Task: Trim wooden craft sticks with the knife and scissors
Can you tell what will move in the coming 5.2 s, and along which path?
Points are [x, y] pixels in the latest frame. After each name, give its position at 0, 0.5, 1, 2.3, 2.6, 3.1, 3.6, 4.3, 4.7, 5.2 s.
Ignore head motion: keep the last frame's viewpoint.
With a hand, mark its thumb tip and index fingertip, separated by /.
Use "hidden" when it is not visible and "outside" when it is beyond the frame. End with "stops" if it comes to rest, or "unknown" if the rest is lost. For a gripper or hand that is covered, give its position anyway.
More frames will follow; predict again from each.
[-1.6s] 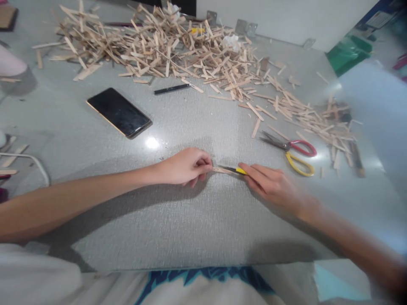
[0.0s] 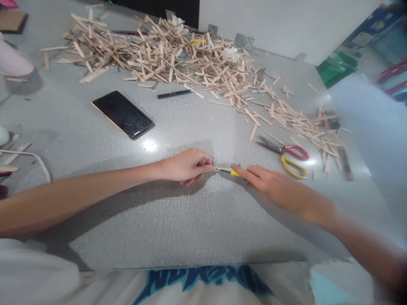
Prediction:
yellow and black utility knife: [237, 174] [238, 174] [240, 173] [236, 173] [236, 174] [237, 173] [237, 167] [229, 169] [233, 164] [225, 166]
wooden craft stick: [219, 170] [219, 173] [220, 174] [218, 173] [219, 173] [210, 152] [205, 151] [203, 150] [204, 151] [200, 148]
left hand: [215, 169]/[205, 176] [212, 175]/[204, 180] [211, 173]/[203, 181] [209, 171]/[202, 179] [211, 173]/[203, 179] [219, 161]/[220, 145] [212, 164]/[212, 135] [211, 162]/[214, 137] [211, 164]/[211, 137] [210, 160]/[209, 136]
right hand: [258, 179]/[231, 168] [255, 180]/[234, 170] [239, 178]/[243, 174] [244, 177]/[243, 177] [240, 179]/[241, 177] [232, 184]/[228, 178] [233, 173]/[238, 182] [231, 173]/[226, 175] [227, 175]/[229, 183] [227, 173]/[225, 177]

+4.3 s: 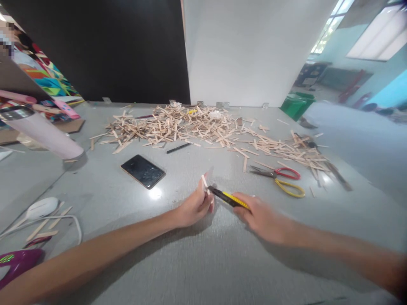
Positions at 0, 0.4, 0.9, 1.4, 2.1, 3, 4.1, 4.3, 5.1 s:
right hand: [234, 203]/[230, 206] [231, 206]/[234, 213] [231, 204]/[230, 209] [231, 202]/[229, 206] [234, 203]/[234, 206] [235, 203]/[235, 207] [236, 209]/[238, 215] [236, 208]/[237, 212] [236, 218]/[237, 209]

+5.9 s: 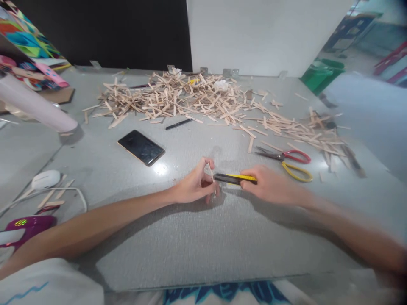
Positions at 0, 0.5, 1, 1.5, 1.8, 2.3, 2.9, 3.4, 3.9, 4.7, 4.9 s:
yellow and black utility knife: [238, 179] [274, 160] [248, 186] [246, 189] [246, 189] [247, 192] [246, 188] [244, 189] [241, 192] [245, 183] [244, 183]
wooden craft stick: [211, 175] [212, 173] [224, 181] [223, 181] [223, 181] [224, 184] [225, 181] [225, 182] [225, 181] [222, 177] [216, 172]
left hand: [223, 183]/[211, 175] [218, 169]/[216, 168] [219, 171]/[216, 180] [218, 173]/[213, 183] [218, 172]/[212, 182] [219, 177]/[212, 187] [219, 178]/[214, 187] [218, 178]/[213, 186] [217, 177]/[211, 186] [219, 170]/[211, 182] [217, 167]/[220, 164]
right hand: [239, 184]/[248, 192] [275, 167]/[279, 176] [249, 194]/[240, 184] [251, 200]/[242, 189] [252, 200]/[242, 189] [255, 201]/[243, 190] [261, 192]/[248, 185] [260, 194]/[247, 187] [263, 196]/[243, 185] [249, 190]/[243, 185] [241, 191]/[246, 195]

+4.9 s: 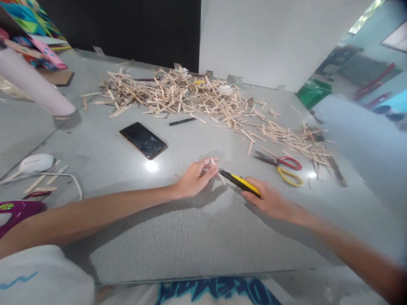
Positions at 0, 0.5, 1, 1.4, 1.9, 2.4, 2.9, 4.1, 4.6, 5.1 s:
yellow and black utility knife: [242, 184] [241, 187] [234, 190] [232, 189] [230, 188] [238, 183] [232, 183] [254, 175] [246, 180] [247, 180]
wooden craft stick: [217, 171] [217, 166] [214, 167] [213, 168] [213, 166] [214, 168] [212, 167] [238, 149] [227, 156] [228, 156]
left hand: [219, 166]/[220, 164] [219, 177]/[220, 158] [216, 178]/[215, 158] [215, 176]/[214, 160] [214, 176]/[212, 160] [215, 176]/[212, 161] [213, 176]/[212, 162] [208, 158]/[212, 151] [221, 166]/[225, 150] [206, 148]/[201, 158]
right hand: [240, 191]/[244, 195] [241, 194]/[244, 204] [234, 199]/[239, 207] [238, 199]/[237, 198] [234, 198]/[234, 199] [232, 196]/[239, 205] [231, 193]/[238, 200] [254, 177]/[247, 182] [244, 188]/[242, 193] [244, 187]/[246, 195]

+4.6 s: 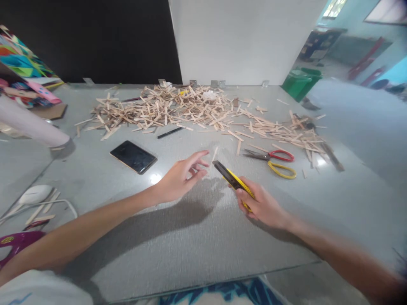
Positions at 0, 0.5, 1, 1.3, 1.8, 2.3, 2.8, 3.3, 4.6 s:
yellow and black utility knife: [235, 180] [236, 180] [227, 200] [224, 203] [209, 204] [172, 205] [231, 172] [232, 188] [229, 184]
wooden craft stick: [213, 159] [214, 159] [200, 193] [197, 197] [182, 199] [146, 207] [209, 161] [207, 172] [205, 178]
left hand: [207, 170]/[210, 154] [192, 155]/[190, 165] [184, 152]/[190, 154] [185, 150]/[189, 154] [185, 149]/[189, 153] [184, 149]/[187, 151] [198, 162]/[194, 144] [214, 183]/[213, 172] [212, 190]/[211, 171]
right hand: [233, 188]/[234, 194] [233, 187]/[238, 196] [227, 200]/[224, 200] [221, 203]/[219, 204] [207, 203]/[207, 209] [171, 207]/[173, 209] [233, 178]/[229, 174] [236, 197]/[229, 191] [232, 195]/[237, 201]

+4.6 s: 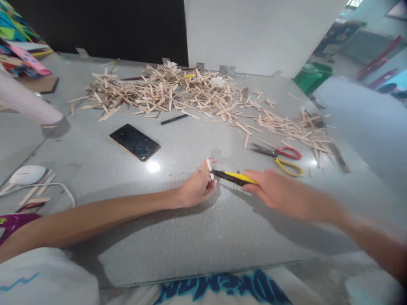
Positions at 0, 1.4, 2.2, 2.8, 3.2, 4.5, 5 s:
yellow and black utility knife: [237, 178] [226, 184] [226, 179] [249, 183] [254, 184] hidden [251, 156]
wooden craft stick: [211, 170] [207, 169] [209, 169] [214, 177] [216, 179] [214, 181] [227, 177]
left hand: [217, 183]/[217, 163] [215, 181]/[215, 155] [216, 182]/[215, 155] [221, 187]/[225, 178] [226, 190]/[219, 178] [221, 178]/[217, 179] [221, 174]/[225, 177]
right hand: [239, 189]/[243, 196] [232, 191]/[234, 193] [236, 190]/[237, 195] [240, 191]/[246, 197] [243, 188]/[250, 199] unknown

